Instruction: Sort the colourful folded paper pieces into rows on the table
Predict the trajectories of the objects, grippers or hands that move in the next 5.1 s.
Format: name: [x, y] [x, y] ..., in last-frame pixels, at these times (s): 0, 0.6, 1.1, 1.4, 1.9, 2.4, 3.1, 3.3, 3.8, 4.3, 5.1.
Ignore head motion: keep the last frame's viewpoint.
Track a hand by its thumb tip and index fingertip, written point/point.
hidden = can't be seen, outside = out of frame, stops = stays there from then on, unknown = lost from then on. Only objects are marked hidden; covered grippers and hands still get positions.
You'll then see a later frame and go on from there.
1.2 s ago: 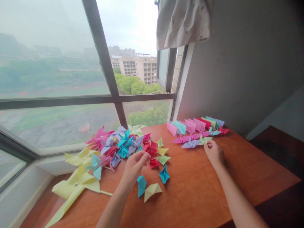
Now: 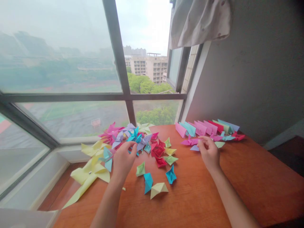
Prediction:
pink paper crane: hidden hidden [128, 149] [151, 150] [166, 155] [166, 155] [166, 157] [167, 157] [168, 157] [170, 156] [169, 152]
left hand: [136, 145]/[137, 146] [117, 152]/[116, 154] [126, 148]/[126, 147] [146, 150]/[147, 148] [160, 158]/[166, 164] [160, 156]/[159, 144] [163, 157]/[163, 161] [164, 156]/[163, 162] [159, 156]/[160, 163] [160, 160]/[160, 165] [161, 155]/[160, 162]
right hand: [199, 141]/[199, 139] [183, 141]/[181, 140] [177, 145]/[175, 144] [171, 150]/[168, 149] [171, 150]/[165, 148] [171, 150]/[172, 151] [169, 154]/[169, 151] [170, 154]/[170, 153] [178, 155]/[175, 153] [181, 154]/[178, 153] [178, 150]/[177, 150]

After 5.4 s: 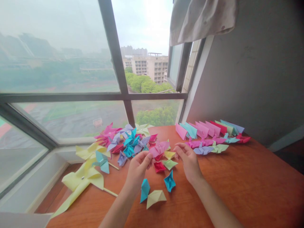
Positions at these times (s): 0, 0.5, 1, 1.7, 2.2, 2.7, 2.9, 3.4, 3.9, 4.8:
pink paper crane: [159, 150] [163, 153] [198, 139] [236, 151] [234, 147] stops
left hand: [154, 154]/[154, 160] [161, 162]/[162, 166] [159, 160]/[162, 165] [162, 161]/[164, 167] stops
right hand: [177, 147]/[176, 146] [168, 156]/[166, 157] [201, 143]/[200, 144] [239, 154]/[239, 154] [233, 150]/[234, 149] [231, 149]/[231, 148] [230, 149]/[230, 148] [232, 149]/[232, 147] [231, 149]/[230, 147] [240, 148]/[240, 144]

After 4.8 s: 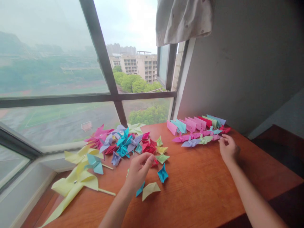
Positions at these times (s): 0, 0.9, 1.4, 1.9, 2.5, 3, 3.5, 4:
light blue paper crane: [95, 164] [95, 164] [95, 164] [96, 167] [140, 155] [154, 153] stops
left hand: [155, 157]/[156, 163] [137, 151]/[139, 154] [117, 146]/[117, 144] [95, 158]/[97, 154] [135, 153]/[140, 154] [150, 158]/[152, 150] [149, 155]/[149, 153] [149, 156]/[149, 152]
right hand: [222, 138]/[222, 135] [164, 144]/[161, 142] [164, 144]/[161, 143] [165, 144]/[161, 143] [158, 148]/[155, 149] [157, 149]/[157, 153] [158, 146]/[158, 151] [159, 147]/[159, 144]

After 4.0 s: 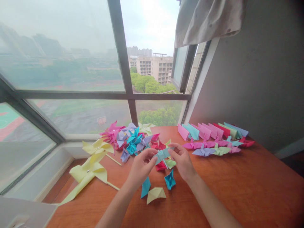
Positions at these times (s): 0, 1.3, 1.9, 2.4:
left hand: [157, 158]/[158, 154] [159, 157]/[158, 163] [158, 157]/[157, 163] [159, 157]/[159, 164]

